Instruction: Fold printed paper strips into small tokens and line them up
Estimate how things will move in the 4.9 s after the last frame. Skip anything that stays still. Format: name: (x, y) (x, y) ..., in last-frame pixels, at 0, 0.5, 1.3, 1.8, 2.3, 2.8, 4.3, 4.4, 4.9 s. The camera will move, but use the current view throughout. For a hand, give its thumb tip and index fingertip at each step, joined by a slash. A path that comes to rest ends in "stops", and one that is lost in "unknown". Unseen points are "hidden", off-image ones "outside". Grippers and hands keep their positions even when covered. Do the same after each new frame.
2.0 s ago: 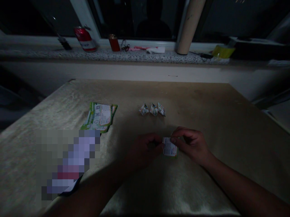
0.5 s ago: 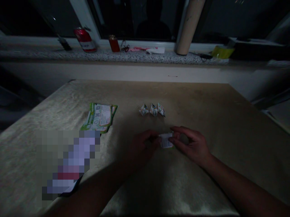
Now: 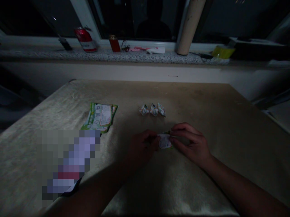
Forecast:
green and white printed paper strip: (164, 141) (165, 142) (163, 139) (161, 142) (162, 138) (163, 135) (165, 132) stops
left hand: (159, 138)/(159, 140) (161, 140)/(160, 140) (156, 140)/(155, 141) (157, 140)/(156, 143) (157, 140)/(154, 143) (156, 139)/(155, 140) (161, 144)/(162, 143) (163, 149)/(168, 142) (165, 154)/(171, 142)
right hand: (172, 139)/(170, 136) (171, 144)/(169, 144) (169, 154)/(164, 154) (167, 152)/(162, 150) (167, 147)/(164, 147) (168, 140)/(167, 144) (170, 134)/(171, 140) stops

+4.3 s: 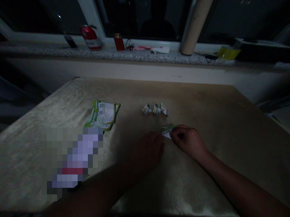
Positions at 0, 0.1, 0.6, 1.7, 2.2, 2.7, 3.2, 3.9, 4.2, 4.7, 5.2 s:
left hand: (163, 143)/(164, 142) (165, 149)/(171, 142) (167, 153)/(173, 142) (166, 151)/(167, 141) (168, 154)/(171, 146) (170, 153)/(168, 144) (170, 153)/(168, 144) (168, 154)/(168, 148) (168, 153)/(168, 147) (169, 154)/(169, 147) (170, 155)/(169, 148)

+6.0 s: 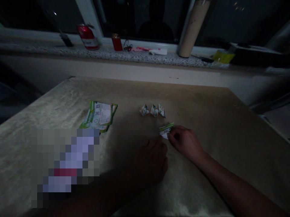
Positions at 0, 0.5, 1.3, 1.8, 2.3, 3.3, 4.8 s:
left hand: (167, 158)/(166, 149) (166, 159)/(166, 149) (167, 160)/(167, 149) (167, 159)/(168, 150) (169, 163)/(171, 155) (166, 158)/(163, 146) (168, 156)/(164, 138)
right hand: (170, 135)/(171, 139) (170, 135)/(171, 139) (170, 135)/(171, 138) (170, 134)/(171, 138) (170, 135)/(171, 138) (174, 140)/(177, 138) (169, 145)/(164, 136)

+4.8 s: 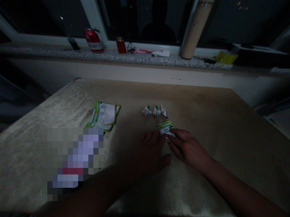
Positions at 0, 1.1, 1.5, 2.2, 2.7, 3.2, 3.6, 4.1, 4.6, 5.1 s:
green and white printed paper strip: (166, 130) (166, 130) (167, 131) (166, 131) (170, 131) (171, 132) (170, 135) (173, 142) (171, 146) (170, 141)
left hand: (170, 156)/(167, 138) (168, 152)/(167, 136) (169, 153)/(168, 137) (180, 170)/(175, 143) (176, 159)/(173, 144) (164, 134)/(163, 129) (164, 134)/(165, 133) (162, 138)/(165, 139) (163, 149)/(165, 148) (162, 146)/(162, 144)
right hand: (171, 145)/(166, 136) (168, 141)/(166, 130) (173, 133)/(167, 126) (178, 133)/(168, 126) (177, 131)/(173, 122) (178, 132)/(179, 125) (177, 136)/(177, 132) (179, 141)/(173, 139) (173, 154)/(169, 145) (172, 147)/(170, 143)

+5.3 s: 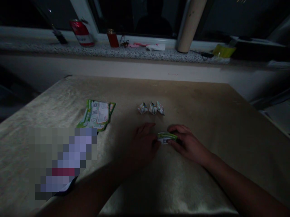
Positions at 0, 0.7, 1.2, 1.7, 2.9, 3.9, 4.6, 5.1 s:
left hand: (158, 142)/(158, 141) (158, 141)/(157, 141) (158, 142)/(158, 140) (159, 141)/(157, 142) (157, 142)/(156, 144) (155, 141)/(154, 137) (160, 141)/(155, 134) (158, 141)/(157, 132)
right hand: (169, 142)/(166, 139) (168, 140)/(168, 139) (168, 139)/(168, 138) (164, 142)/(167, 138) (172, 141)/(174, 143) (172, 141)/(175, 142) (172, 141)/(176, 135) (173, 139)/(171, 126)

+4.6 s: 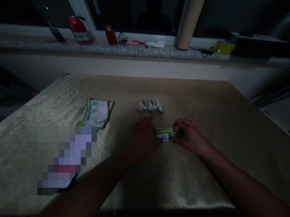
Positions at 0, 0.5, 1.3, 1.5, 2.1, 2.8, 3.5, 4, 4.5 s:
green and white printed paper strip: (164, 134) (166, 134) (164, 146) (164, 145) (162, 146) (163, 146) (164, 143) stops
left hand: (160, 139)/(155, 132) (158, 139)/(156, 130) (155, 144)/(160, 145) (160, 140)/(159, 139) (164, 135)/(158, 134) (159, 139)/(158, 137) (158, 135)/(157, 136) (159, 135)/(157, 136) (155, 136)/(155, 136)
right hand: (172, 138)/(175, 133) (173, 136)/(171, 124) (165, 139)/(166, 134) (164, 140)/(165, 134) (163, 139)/(165, 134) (162, 141)/(165, 134) (165, 133)/(167, 132) (162, 134)/(166, 134) (160, 134)/(166, 133)

